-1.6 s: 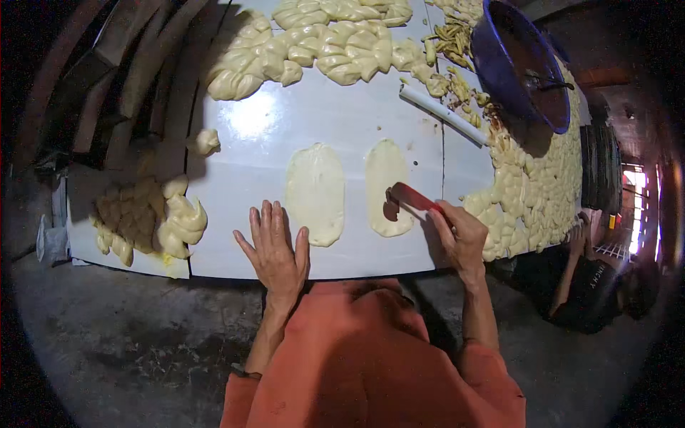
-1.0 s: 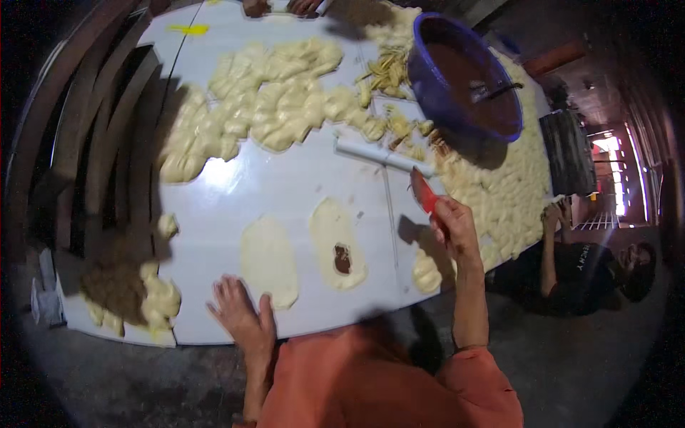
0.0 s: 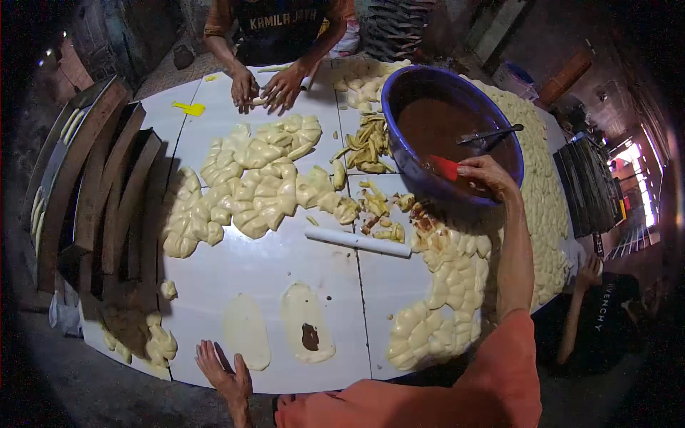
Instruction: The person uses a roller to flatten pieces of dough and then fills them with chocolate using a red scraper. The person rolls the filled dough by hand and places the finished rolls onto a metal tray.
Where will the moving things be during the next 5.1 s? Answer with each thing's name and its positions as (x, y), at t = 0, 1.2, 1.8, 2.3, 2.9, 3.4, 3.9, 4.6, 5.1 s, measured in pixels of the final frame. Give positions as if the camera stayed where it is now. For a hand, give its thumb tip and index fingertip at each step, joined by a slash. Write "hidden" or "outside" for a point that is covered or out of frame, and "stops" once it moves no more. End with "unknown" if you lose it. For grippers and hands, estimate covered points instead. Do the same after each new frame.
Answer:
red scraper: (448, 169) (284, 331) (288, 333) (294, 321) (461, 185) (461, 187) (484, 200) (476, 171) (483, 202)
left hand: (236, 357)/(208, 342) (277, 364)/(249, 335) (286, 369)/(262, 333) (279, 369)/(255, 338) (266, 368)/(260, 357) (260, 368)/(257, 359) (264, 368)/(260, 359) (260, 367)/(254, 360) (256, 369)/(254, 362)
right hand: (455, 171)/(454, 172) (286, 347)/(291, 331) (293, 346)/(298, 333) (299, 336)/(306, 324) (470, 202)/(470, 201) (450, 198)/(458, 198) (497, 211)/(497, 208) (498, 159)/(498, 157) (497, 222)/(496, 215)

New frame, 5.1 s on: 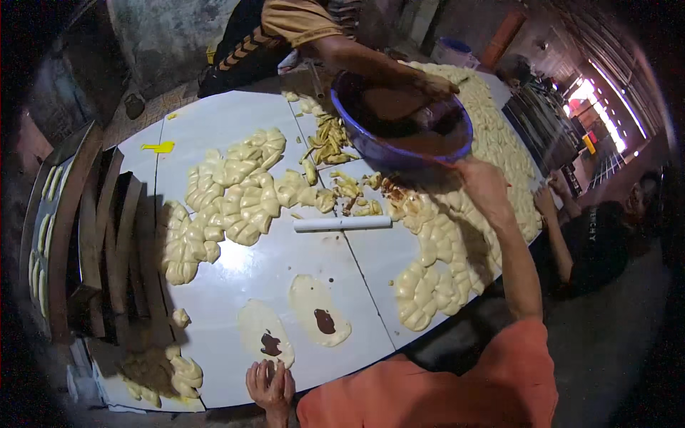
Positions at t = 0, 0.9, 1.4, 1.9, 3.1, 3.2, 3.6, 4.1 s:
red scraper: (444, 163) (418, 210) stops
left hand: (284, 373)/(280, 366) (286, 375)/(270, 367) (285, 376)/(270, 367) (284, 375)/(271, 367) (327, 349)/(326, 340) (326, 347)/(326, 340) (306, 328)/(302, 325) (316, 331)/(314, 323)
right hand: (461, 174)/(459, 169) (356, 165)/(355, 159) (353, 163)/(354, 164) (358, 168)/(362, 166) (350, 335)/(346, 325) (349, 333)/(345, 325) (344, 311)/(339, 305) (337, 318)/(337, 312)

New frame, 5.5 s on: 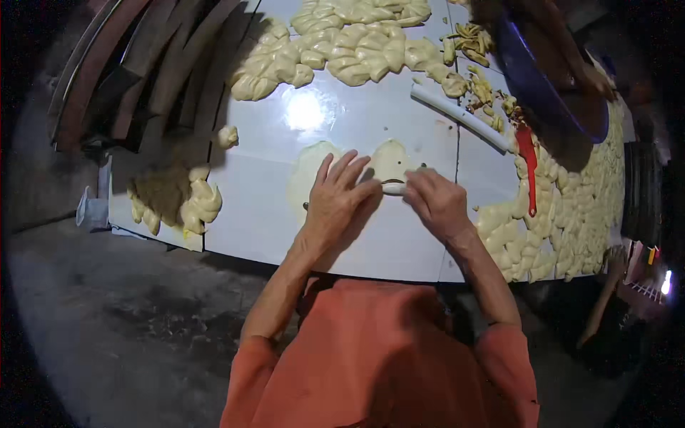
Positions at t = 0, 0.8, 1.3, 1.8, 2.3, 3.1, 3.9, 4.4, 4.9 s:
flattened dough piece: (391, 174) (388, 165) (390, 164) (393, 159) (392, 149) (402, 159) (410, 182) stops
banana slice: hidden hidden hidden hidden hidden hidden hidden (469, 53) (330, 201)
left hand: (374, 198)/(375, 188) (369, 184)/(371, 171) (389, 182)/(381, 141) (375, 170)/(376, 156) (377, 157)/(378, 144) (386, 166)/(384, 159) (291, 222)/(285, 211) (276, 217)/(272, 208) (289, 230)/(287, 219)
right hand: (408, 186)/(410, 176) (407, 185)/(408, 165) (395, 185)/(402, 144) (411, 176)/(412, 157) (406, 159)/(407, 138) (410, 170)/(413, 158) (472, 57)/(468, 50) (474, 55)/(477, 54) (345, 201)/(344, 195)

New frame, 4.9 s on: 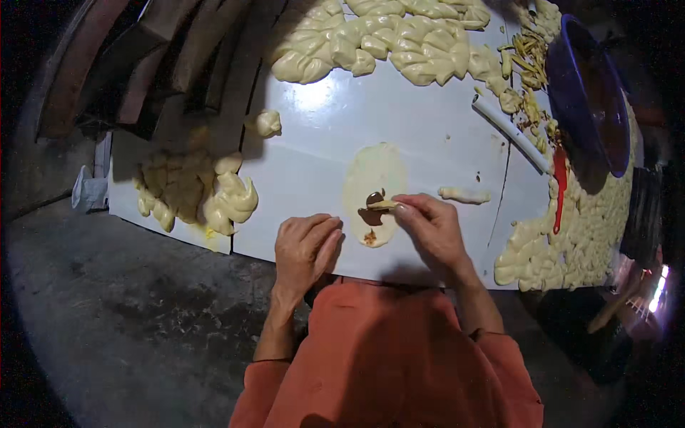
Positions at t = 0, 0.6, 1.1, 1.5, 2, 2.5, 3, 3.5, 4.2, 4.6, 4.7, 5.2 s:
flattened dough piece: (374, 193) (374, 193) (374, 199) (374, 193) (374, 191) (375, 185) (375, 178) (374, 174) (373, 162) (377, 158) (376, 154) (378, 144)
banana slice: (383, 205) (367, 211) (377, 213) hidden hidden hidden hidden hidden hidden hidden hidden hidden
left hand: (336, 234)/(335, 222) (359, 248)/(363, 236) (363, 239)/(363, 230) (346, 205)/(345, 196) (358, 219)/(359, 207) (354, 203)/(356, 192) (358, 209)/(369, 191) (350, 192)/(360, 178) (350, 177)/(353, 162) (358, 174)/(363, 161) (355, 162)/(359, 148) (361, 155)/(360, 136)
right hand: (401, 208)/(397, 200) (385, 221)/(382, 209) (386, 240)/(389, 228) (397, 215)/(392, 203) (390, 218)/(395, 211) (397, 202)/(396, 190) (394, 206)/(392, 190) (395, 198)/(395, 181) (403, 184)/(400, 162) (406, 175)/(400, 154) (407, 165)/(401, 146) (398, 154)/(396, 133)

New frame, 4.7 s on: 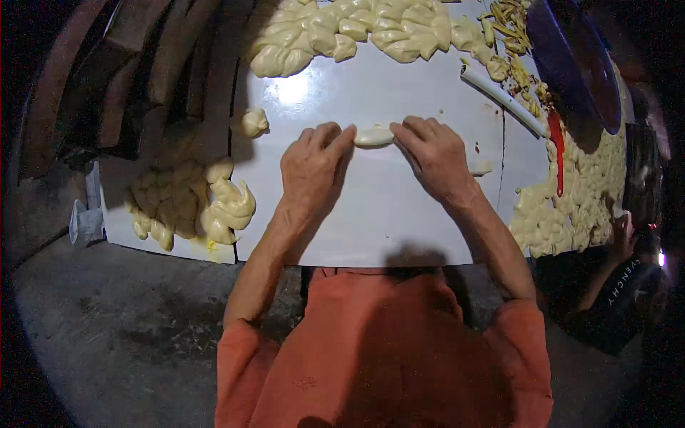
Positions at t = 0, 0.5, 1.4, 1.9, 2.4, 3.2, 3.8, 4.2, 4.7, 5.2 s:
flattened dough piece: (479, 168) (479, 168) (479, 168) (468, 171) (431, 160) (361, 161) hidden hidden (86, 24) hidden
flattened dough piece: (372, 137) (374, 127) (443, 147) (443, 147) (430, 147) (361, 141) hidden hidden hidden hidden
left hand: (350, 149)/(353, 134) (356, 141)/(353, 121) (432, 176)/(438, 160) (430, 175)/(431, 167) (409, 164)/(404, 143) (328, 177)/(333, 157) unknown
right hand: (404, 145)/(396, 126) (394, 135)/(389, 114) (491, 163)/(486, 147) (472, 179)/(472, 164) (443, 170)/(447, 138) (406, 146)/(393, 116) unknown

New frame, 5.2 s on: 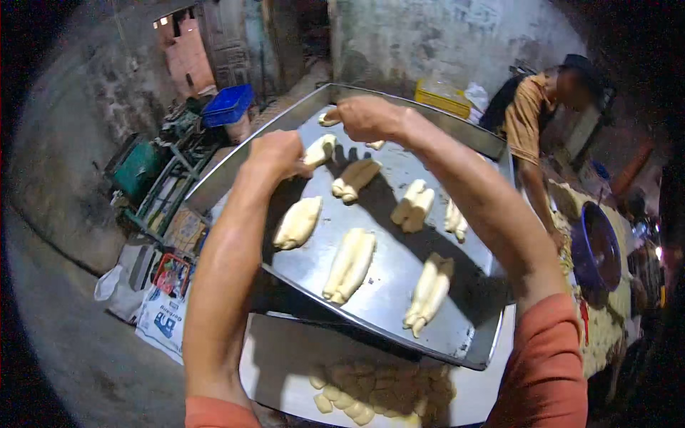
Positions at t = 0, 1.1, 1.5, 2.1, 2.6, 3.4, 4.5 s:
pair of dough rolls: (413, 205) (424, 196) (437, 206) (465, 230) (500, 262) stops
pair of dough rolls: (456, 219) (456, 219) (468, 209) (470, 207) (520, 255) stops
left hand: (309, 176)/(298, 160) (402, 213)/(386, 197) (460, 239)/(427, 209) (439, 225)/(429, 211) (374, 197)/(365, 170) (269, 377)/(262, 362) (349, 303)/(312, 262)
right hand: (353, 125)/(334, 118) (432, 181)/(413, 172) (472, 197)/(455, 190) (478, 196)/(465, 177) (542, 302)/(544, 298) outside/(432, 416) (489, 360)/(504, 328)

